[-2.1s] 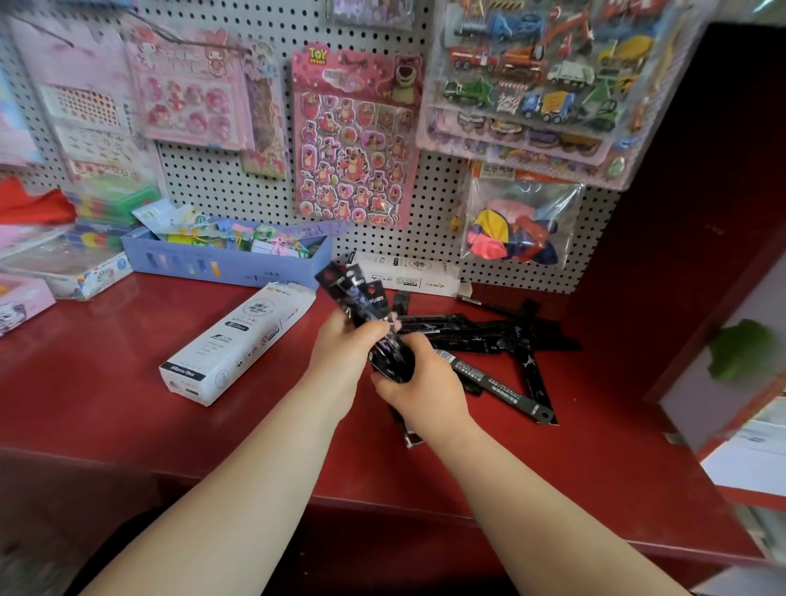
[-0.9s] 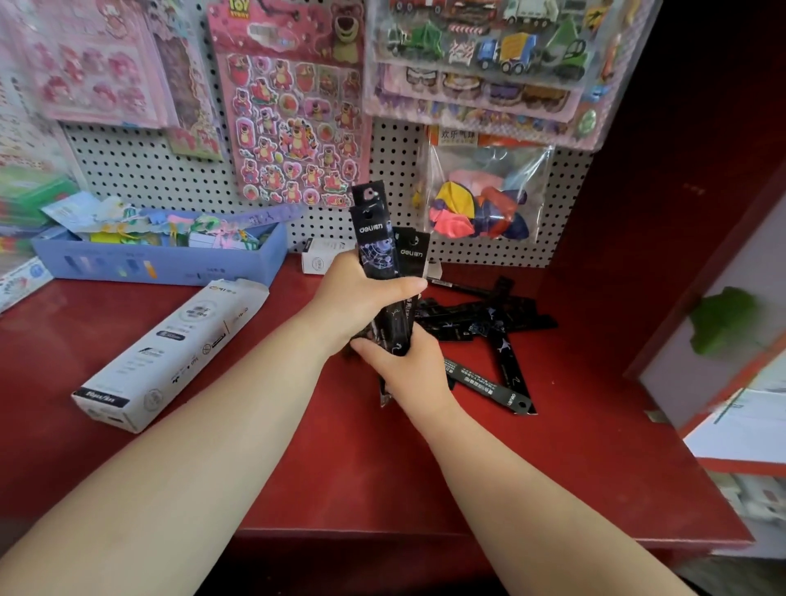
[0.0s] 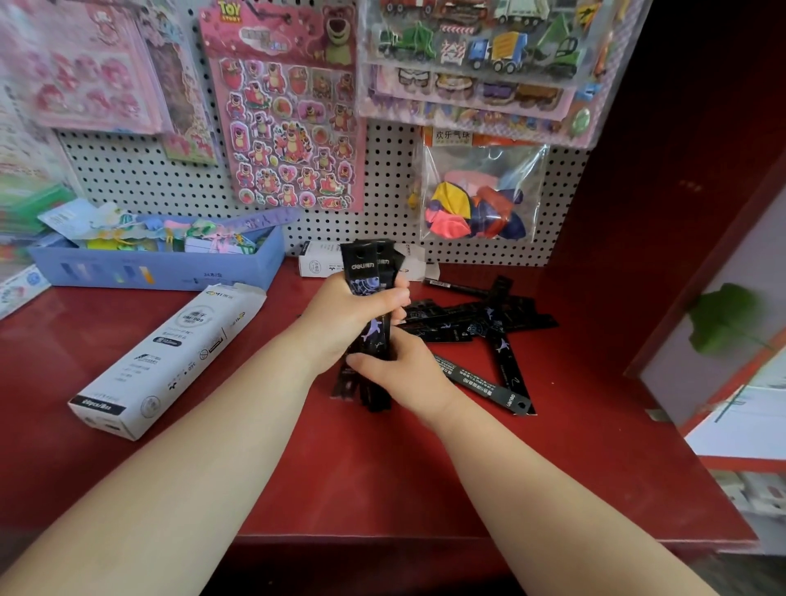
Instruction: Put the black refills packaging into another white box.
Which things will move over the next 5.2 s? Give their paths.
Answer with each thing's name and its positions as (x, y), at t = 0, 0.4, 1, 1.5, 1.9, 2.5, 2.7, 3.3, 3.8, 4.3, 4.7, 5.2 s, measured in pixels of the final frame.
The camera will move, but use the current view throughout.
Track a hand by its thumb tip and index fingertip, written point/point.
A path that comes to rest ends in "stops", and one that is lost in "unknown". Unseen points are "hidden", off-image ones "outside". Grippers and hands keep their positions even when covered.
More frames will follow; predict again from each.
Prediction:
bundle of black refill packets: (372, 320) (386, 331) (479, 318) (483, 316) (522, 304) (542, 273) (542, 283) (528, 292) (480, 318) (428, 326) hidden hidden
white refill box with open flap: (350, 261) (350, 261) (374, 258) (366, 273) (335, 280) (334, 367) (338, 370) (346, 363) (352, 359) (334, 357) (260, 304) (252, 322)
bunch of black refill packets with barcodes: (473, 332) (473, 332) (473, 332) (473, 332) (473, 332) (473, 332) (473, 332) (473, 332) (473, 332) (473, 332) (473, 332) (431, 333)
left hand: (403, 294)/(409, 285) (409, 284)/(419, 286) (363, 276)/(360, 237) (353, 291)/(349, 248) (314, 320)/(305, 263) (323, 419)/(314, 353) (329, 423)/(316, 349) (336, 417)/(323, 347) (340, 413)/(326, 346) (323, 408)/(306, 348) (279, 324)/(237, 280) (341, 330)/(310, 289)
right hand: (345, 355)/(347, 344) (358, 360)/(356, 354) (447, 323)/(448, 317) (453, 318)/(454, 314) (485, 295)/(483, 295) (504, 247)/(498, 250) (503, 260)/(500, 265) (456, 302)/(452, 307) (468, 305)/(474, 310) (461, 312)/(428, 317) (380, 369)/(370, 336) (505, 308)/(524, 287)

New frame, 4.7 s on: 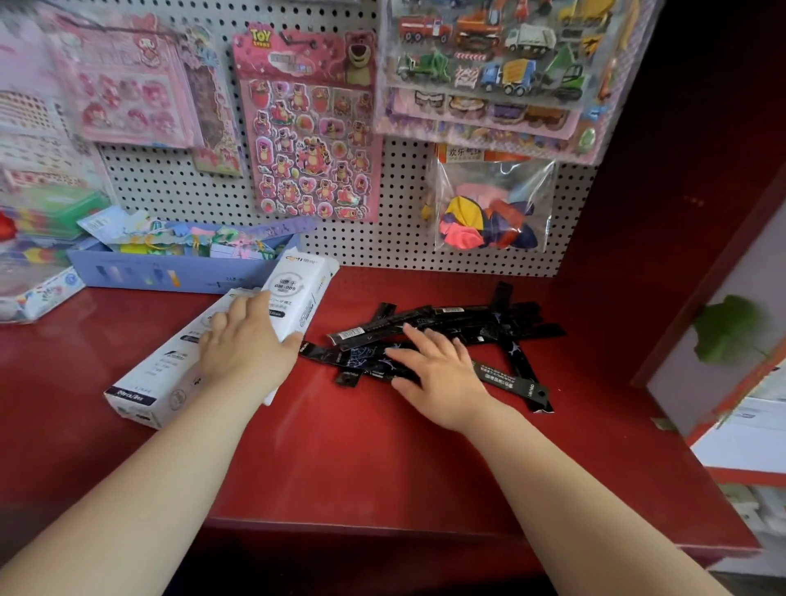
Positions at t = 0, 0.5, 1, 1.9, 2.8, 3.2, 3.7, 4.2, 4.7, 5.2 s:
white refill box with open flap: (280, 307) (271, 323) stops
bunch of black refill packets with barcodes: (442, 338) (442, 341) (439, 371) (421, 383) (418, 370) (423, 368) (415, 366) (420, 370) (414, 377) (406, 376)
left hand: (297, 326)/(260, 284) (356, 333)/(327, 294) (418, 358)/(404, 317) (422, 441)/(361, 344) (378, 305)/(363, 296) (381, 321)/(371, 314) (348, 314)/(361, 319) (351, 354)/(339, 360) (339, 350)/(329, 358) (330, 383)/(315, 374)
right hand: (392, 372)/(382, 340) (513, 316)/(532, 296) (455, 357)/(451, 331) (425, 334)/(455, 305) (443, 329)/(449, 326) (501, 312)/(501, 307) (508, 313)/(489, 303) (489, 363)/(466, 362) (466, 376)/(475, 391) (457, 389)/(461, 390)

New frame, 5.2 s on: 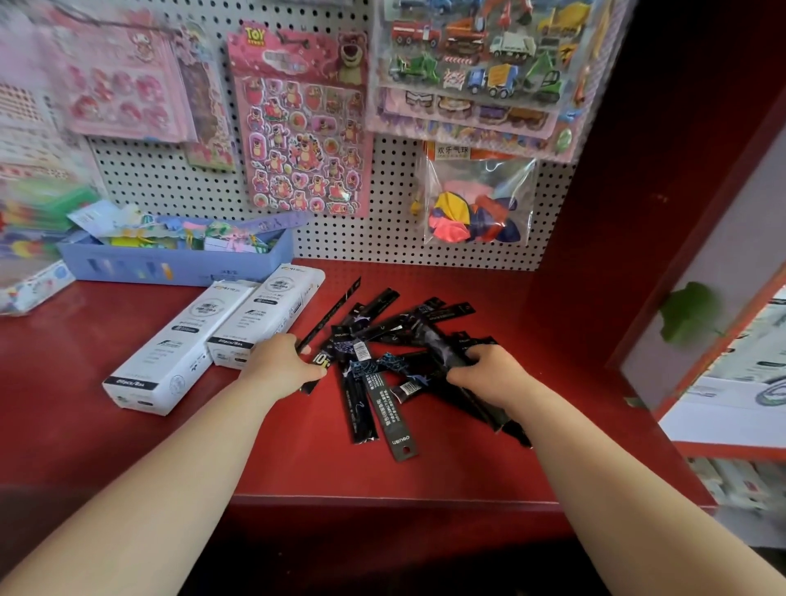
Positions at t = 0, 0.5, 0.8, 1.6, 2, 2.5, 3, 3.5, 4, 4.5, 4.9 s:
bunch of black refill packets with barcodes: (399, 359) (411, 366) (394, 361) (409, 366) (429, 366) (439, 359) (438, 353) (430, 353) (426, 358) (422, 353) (405, 351)
left hand: (326, 369)/(311, 360) (300, 391)/(288, 383) (276, 392)/(279, 372) (372, 374)/(338, 387) (329, 391)/(313, 389) (329, 321)/(321, 325) (338, 347)/(317, 349) (315, 378)/(315, 372) (229, 349)/(228, 362) (226, 342)/(208, 362) (274, 324)/(281, 334)
right hand: (446, 372)/(449, 373) (491, 360)/(492, 363) (383, 399)/(399, 404) (424, 410)/(440, 404) (485, 403)/(482, 398) (425, 386)/(465, 385) (478, 399)/(484, 373) (473, 359)/(467, 363) (352, 370)/(328, 370) (333, 354)/(320, 342) (399, 263)/(405, 252)

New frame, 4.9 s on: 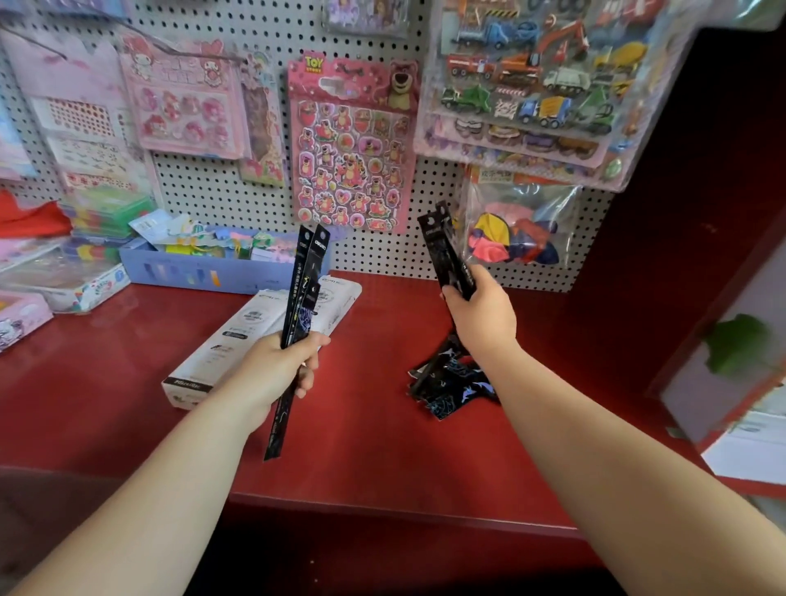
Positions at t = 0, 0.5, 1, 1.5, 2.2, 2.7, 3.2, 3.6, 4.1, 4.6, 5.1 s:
bunch of black refill packets with barcodes: (448, 369) (491, 379) (488, 382) (479, 384) (473, 390) (485, 396) (482, 395) (482, 396) (475, 372) (485, 308) (486, 320)
left hand: (324, 335)/(331, 346) (450, 338)/(434, 342) (448, 367)/(416, 354) (439, 365)/(437, 359) (419, 362)/(416, 341) (456, 382)/(447, 375) (481, 356)/(455, 363) (507, 389)/(496, 385) (497, 387)/(495, 360) (492, 347)/(477, 302) (487, 385)/(478, 345)
right hand: (445, 282)/(449, 272) (596, 350)/(600, 358) (536, 380)/(566, 389) (545, 393)/(553, 392) (551, 377)/(554, 374) (559, 407)/(563, 411) (505, 342)/(501, 367) (504, 384)/(488, 373) (485, 365)/(482, 351) (470, 304)/(471, 288) (451, 314)/(476, 292)

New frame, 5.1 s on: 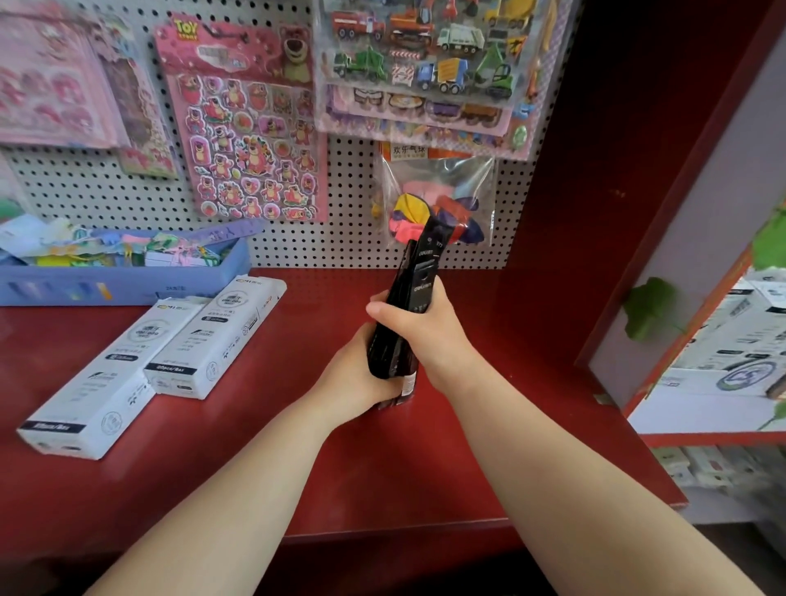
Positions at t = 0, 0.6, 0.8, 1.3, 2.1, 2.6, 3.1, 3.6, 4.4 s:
bunch of black refill packets with barcodes: (405, 310) (403, 314) (405, 300) (405, 322) (408, 318) (397, 310) (388, 325) (423, 328) (458, 342)
left hand: (413, 379)/(404, 336) (415, 380)/(402, 339) (411, 359)/(406, 328) (403, 349)/(404, 328) (413, 387)/(409, 346) (403, 374)/(403, 351) (382, 385)/(394, 368) (392, 372)/(391, 354) (262, 326)/(221, 284)
right hand: (364, 308)/(390, 280) (371, 312)/(390, 285) (373, 291)/(393, 269) (391, 295)/(395, 289) (377, 302)/(382, 295) (360, 307)/(375, 297) (369, 331)/(357, 310) (390, 329)/(388, 329) (429, 323)/(432, 330)

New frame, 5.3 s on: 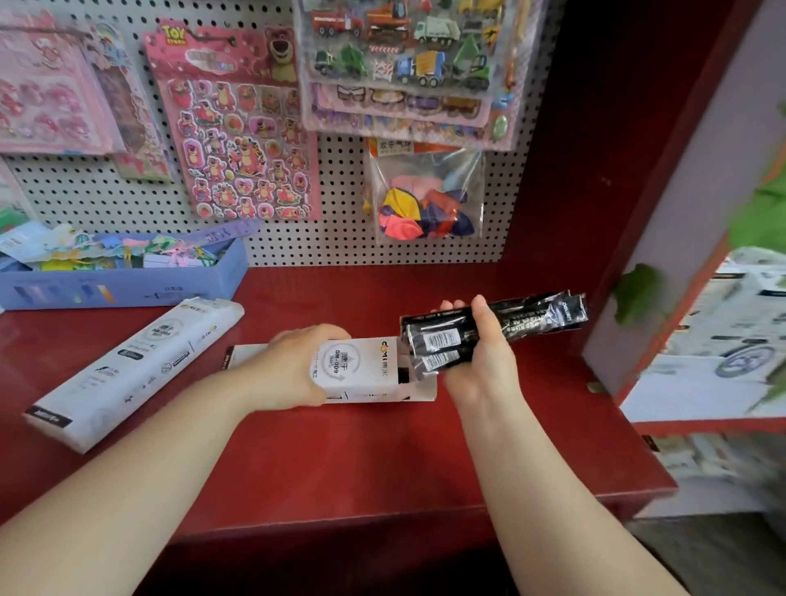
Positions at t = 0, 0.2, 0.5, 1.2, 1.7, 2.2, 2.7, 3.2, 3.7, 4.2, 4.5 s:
white refill box with open flap: (327, 371) (329, 394) (338, 386) (322, 348) (320, 344) (322, 334) (330, 364) (330, 375) (325, 376) (318, 378) (311, 380)
bunch of black refill packets with barcodes: (494, 329) (496, 331) (499, 330) (510, 290) (515, 273) (537, 289) (537, 311) (533, 348) (520, 353) (507, 375) (490, 373)
left hand: (324, 393)/(353, 340) (372, 417)/(376, 346) (395, 405)/(399, 346) (389, 364)/(371, 301) (383, 365)/(370, 304) (386, 354)/(365, 291) (373, 368)/(399, 324) (429, 367)/(424, 367) (418, 403)/(418, 365) (421, 399)/(419, 354) (422, 401)/(408, 340)
right hand: (465, 296)/(464, 302) (464, 300)/(467, 301) (466, 303)/(471, 307) (457, 275)/(472, 280) (454, 263)/(471, 266) (471, 266)/(476, 260) (483, 294)/(492, 294) (491, 325)/(494, 326) (483, 324)/(484, 327) (462, 345)/(472, 348) (448, 349)/(459, 352)

